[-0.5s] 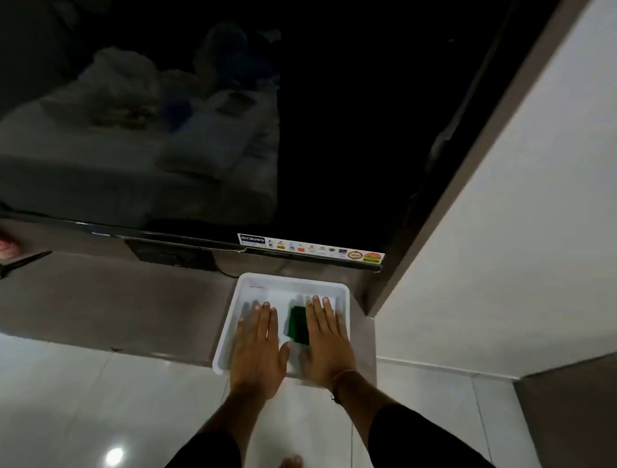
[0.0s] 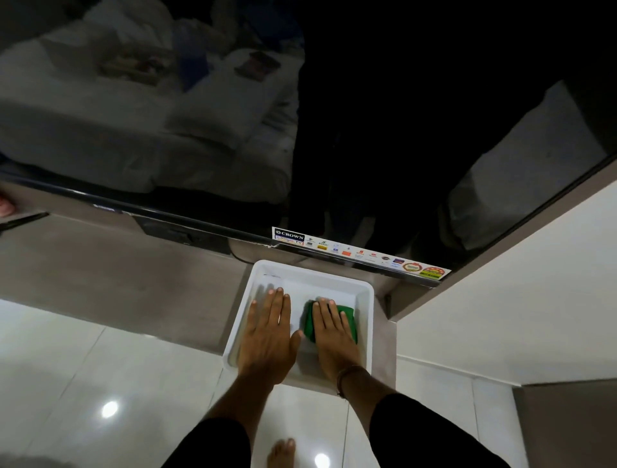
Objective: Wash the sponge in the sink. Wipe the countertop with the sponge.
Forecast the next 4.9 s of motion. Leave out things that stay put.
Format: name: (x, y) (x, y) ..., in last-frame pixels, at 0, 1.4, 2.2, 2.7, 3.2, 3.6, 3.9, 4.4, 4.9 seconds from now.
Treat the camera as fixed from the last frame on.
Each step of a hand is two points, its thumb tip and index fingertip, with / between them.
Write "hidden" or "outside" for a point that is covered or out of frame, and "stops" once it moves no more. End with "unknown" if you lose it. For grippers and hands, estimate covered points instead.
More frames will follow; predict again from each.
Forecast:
green sponge cloth: (330, 322) outside outside outside outside outside outside outside outside
left hand: (303, 326)/(286, 291) outside outside outside outside outside outside outside outside
right hand: (313, 337)/(321, 300) outside outside outside outside outside outside outside outside

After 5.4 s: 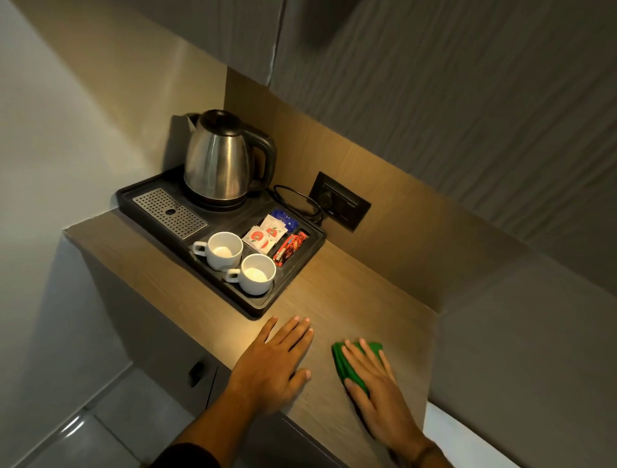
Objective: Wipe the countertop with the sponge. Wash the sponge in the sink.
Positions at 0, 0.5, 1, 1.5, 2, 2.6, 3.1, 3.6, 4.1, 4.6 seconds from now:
green sponge cloth: (357, 362) (368, 376) (355, 373) (361, 400) (369, 379) outside hidden hidden hidden hidden
left hand: (311, 367)/(312, 326) (310, 367)/(311, 326) (310, 368)/(311, 328) (306, 369)/(307, 330) (301, 391)/(301, 340) outside unknown
right hand: (354, 374)/(352, 345) (360, 390)/(359, 358) (347, 388)/(352, 355) (338, 414)/(355, 372) (361, 391)/(368, 351) outside unknown

